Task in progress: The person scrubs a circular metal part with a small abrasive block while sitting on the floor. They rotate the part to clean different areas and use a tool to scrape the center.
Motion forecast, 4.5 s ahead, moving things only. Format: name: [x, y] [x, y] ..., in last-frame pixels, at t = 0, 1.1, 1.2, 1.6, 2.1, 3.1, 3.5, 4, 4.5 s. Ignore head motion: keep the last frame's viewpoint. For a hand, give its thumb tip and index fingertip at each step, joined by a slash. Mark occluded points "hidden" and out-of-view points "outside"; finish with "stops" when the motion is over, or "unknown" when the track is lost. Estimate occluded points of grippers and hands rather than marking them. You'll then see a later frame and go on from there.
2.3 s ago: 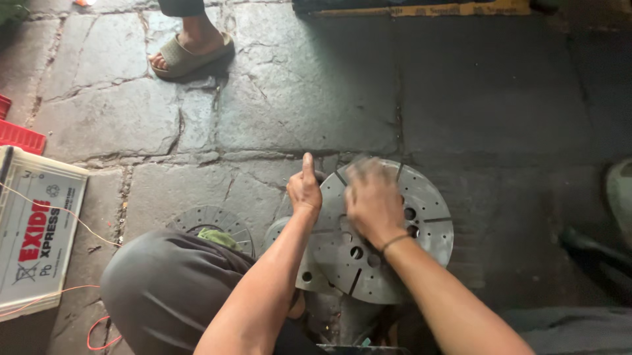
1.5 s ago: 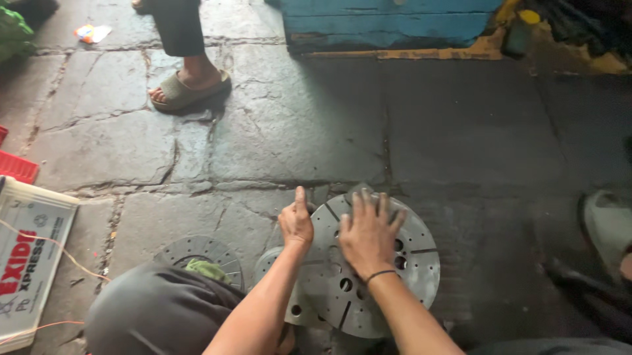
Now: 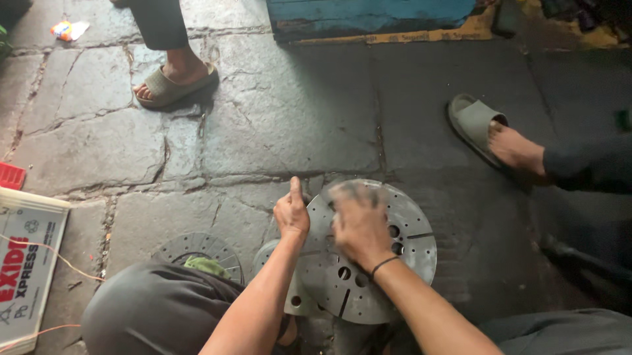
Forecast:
small dark abrasive block: [341, 191] [379, 191] [350, 205] [325, 223] [366, 199] [359, 197] [356, 198] [315, 224] [333, 227]
left hand: [295, 179]/[303, 201] [292, 179]/[298, 201] [293, 178]/[301, 199] [292, 178]/[302, 197] [294, 179]/[298, 200] [295, 178]/[302, 199] [289, 179]/[307, 198] [279, 177]/[306, 197] [288, 180]/[305, 199]
right hand: [335, 220]/[334, 190] [347, 221]/[350, 195] [341, 227]/[345, 202] [328, 246]/[327, 225] [341, 228]/[345, 210] [336, 223]/[345, 198] [335, 224]/[345, 197] [316, 254]/[310, 229] [344, 206]/[345, 202]

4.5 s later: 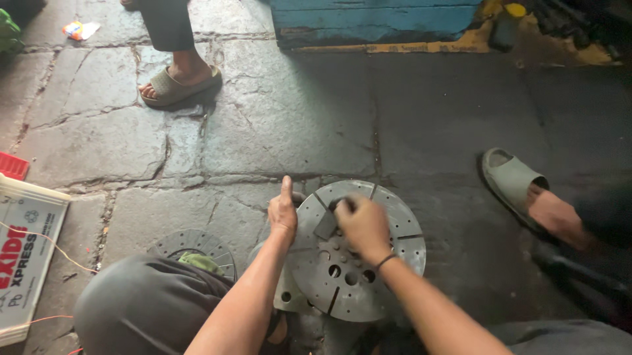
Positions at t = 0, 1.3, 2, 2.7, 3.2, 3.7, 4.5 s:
round perforated metal clutch disc: [357, 250] [353, 253] [358, 253] [351, 250] [356, 254] [345, 252] [337, 261]
small dark abrasive block: [328, 224] [393, 205] [400, 224] [378, 232] [366, 266] [360, 255] [409, 216]
left hand: [285, 177]/[302, 197] [327, 199]/[312, 189] [389, 210]/[383, 174] [327, 179]/[305, 156] [408, 222]/[404, 178] [251, 181]/[241, 180] [355, 190]/[341, 184]
right hand: [339, 204]/[340, 201] [407, 195]/[395, 199] [409, 214]/[401, 212] [385, 217]/[381, 219] [360, 267]/[365, 267] [360, 238]/[357, 243] [438, 191]/[407, 199]

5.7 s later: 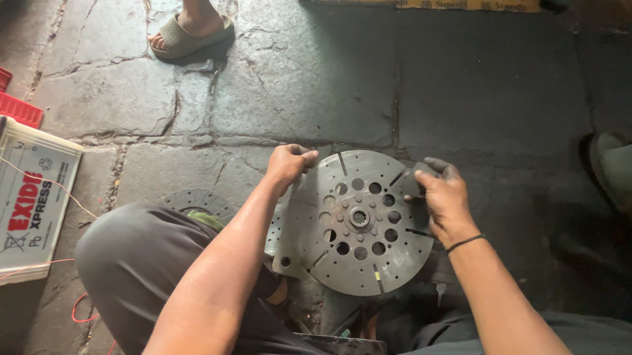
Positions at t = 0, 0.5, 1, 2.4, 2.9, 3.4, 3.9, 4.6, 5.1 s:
small dark abrasive block: [418, 179] [406, 181] [380, 218] [401, 207] [397, 208] [403, 209] [398, 209] [396, 203] [409, 192]
left hand: [314, 153]/[310, 161] [332, 155]/[315, 160] [328, 152]/[314, 166] [332, 157]/[317, 173] [331, 158]/[317, 160] [362, 187]/[336, 134] [262, 109]/[209, 119] [316, 132]/[261, 110] [352, 174]/[327, 143]
right hand: [419, 170]/[423, 161] [401, 183]/[404, 176] [390, 226]/[375, 209] [396, 226]/[392, 204] [395, 228]/[395, 215] [395, 229]/[396, 218] [392, 228]/[390, 210] [394, 218]/[393, 205] [400, 210]/[402, 199]

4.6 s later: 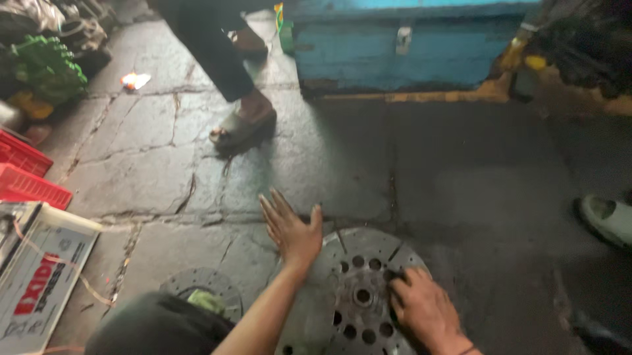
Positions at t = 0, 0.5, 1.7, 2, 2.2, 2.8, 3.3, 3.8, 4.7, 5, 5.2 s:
small dark abrasive block: [395, 277] [405, 266] [390, 268] [391, 265] [398, 255] [392, 260] [392, 259] [396, 255] [392, 260] [390, 270] [379, 262]
left hand: [317, 210]/[269, 192] [351, 248]/[327, 219] stops
right hand: [394, 293]/[392, 279] [399, 285]/[399, 273] [398, 289]/[386, 268] [396, 288]/[387, 265] [402, 278]/[392, 254] [394, 252]/[398, 247] [391, 263]/[392, 250] [396, 257]/[394, 256] [383, 268]/[389, 258] [380, 275]/[387, 266] [373, 267]/[380, 264]

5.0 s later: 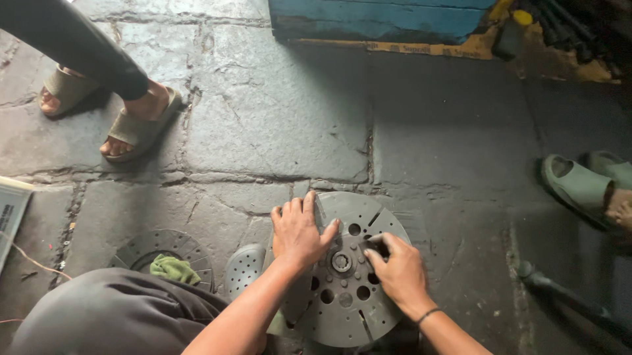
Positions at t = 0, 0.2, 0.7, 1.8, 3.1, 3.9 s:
small dark abrasive block: [376, 245] [365, 237] [375, 251] [379, 246] [376, 245] [372, 245]

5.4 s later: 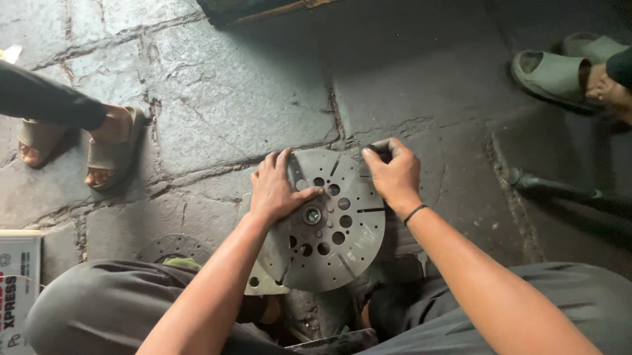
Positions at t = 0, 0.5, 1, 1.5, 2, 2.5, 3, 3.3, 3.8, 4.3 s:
round perforated metal clutch disc: [315, 219] [315, 218] [319, 212] [319, 212] [323, 214] [323, 219] [323, 219] [327, 212] stops
small dark abrasive block: [381, 151] [383, 150] [393, 142] [373, 148] [345, 175] [345, 176] [336, 183] [356, 132] [343, 179] [330, 181]
left hand: [320, 192]/[286, 147] [337, 208]/[335, 145] [219, 167]/[215, 172] [230, 171]/[226, 176] [275, 166]/[274, 185] [277, 174]/[275, 190] [279, 174]/[277, 189] stops
right hand: [367, 151]/[373, 152] [369, 151]/[375, 151] [380, 142]/[387, 141] [364, 152]/[367, 148] [341, 186]/[344, 178] [342, 188]/[345, 174] [332, 190]/[343, 178] [350, 140]/[350, 142] [338, 187]/[344, 183] [329, 188]/[331, 183]

